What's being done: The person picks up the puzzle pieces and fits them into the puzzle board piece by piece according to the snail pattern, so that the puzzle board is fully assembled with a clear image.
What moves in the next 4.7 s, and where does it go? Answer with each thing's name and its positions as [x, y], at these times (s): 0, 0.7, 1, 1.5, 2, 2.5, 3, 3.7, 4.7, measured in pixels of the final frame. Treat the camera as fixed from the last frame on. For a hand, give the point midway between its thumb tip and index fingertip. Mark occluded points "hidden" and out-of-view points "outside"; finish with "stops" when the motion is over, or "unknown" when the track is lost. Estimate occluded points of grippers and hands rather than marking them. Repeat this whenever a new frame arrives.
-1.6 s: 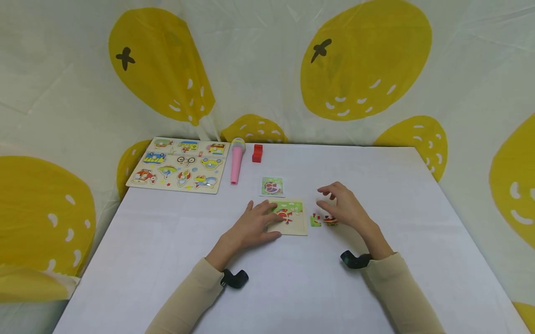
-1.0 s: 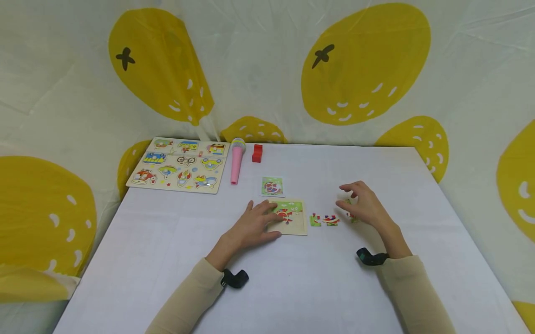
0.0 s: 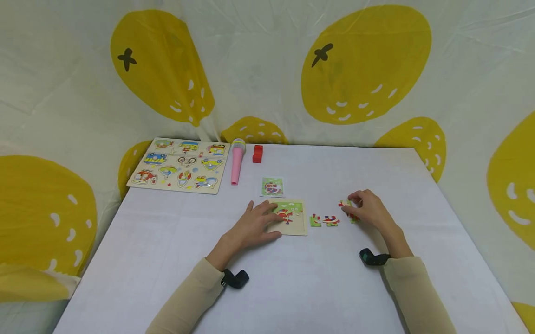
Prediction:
pale green puzzle piece with red tabs: [344, 204] [344, 202] [341, 201] [327, 199] [309, 207] [299, 214] stops
right hand: [353, 205] [357, 199] [353, 197] [338, 197] [321, 203] [308, 212] [303, 217] [301, 219] [305, 216]

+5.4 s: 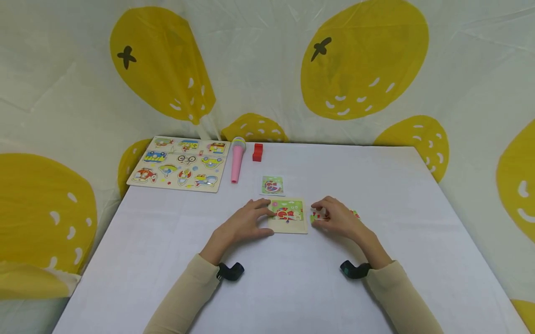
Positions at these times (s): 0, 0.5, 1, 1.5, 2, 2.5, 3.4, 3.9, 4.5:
mostly green corner puzzle piece: [315, 218] [315, 219] [314, 217] [299, 216] [282, 219] [278, 222] stops
right hand: [318, 217] [320, 219] [321, 213] [307, 212] [289, 216] [284, 219] [283, 221] [292, 217] [314, 212]

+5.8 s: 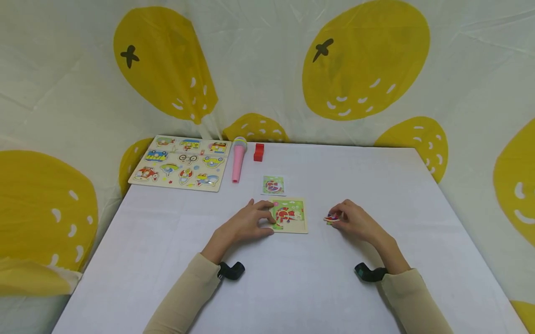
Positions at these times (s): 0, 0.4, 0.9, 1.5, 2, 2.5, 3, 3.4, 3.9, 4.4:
red and white striped puzzle piece: [332, 218] [327, 218] [310, 214] [289, 220] stops
right hand: [338, 222] [336, 218] [319, 215] [301, 221] [297, 223] [295, 224] [296, 223] [303, 219] [326, 212] [348, 212]

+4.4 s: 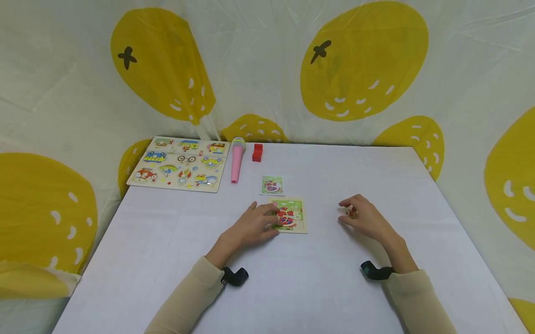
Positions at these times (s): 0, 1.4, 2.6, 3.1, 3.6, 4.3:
red and green corner puzzle piece: [352, 214] [354, 215] [331, 209] [310, 212] [301, 220] hidden
right hand: [346, 213] [360, 218] [338, 205] [317, 210] [307, 218] unknown

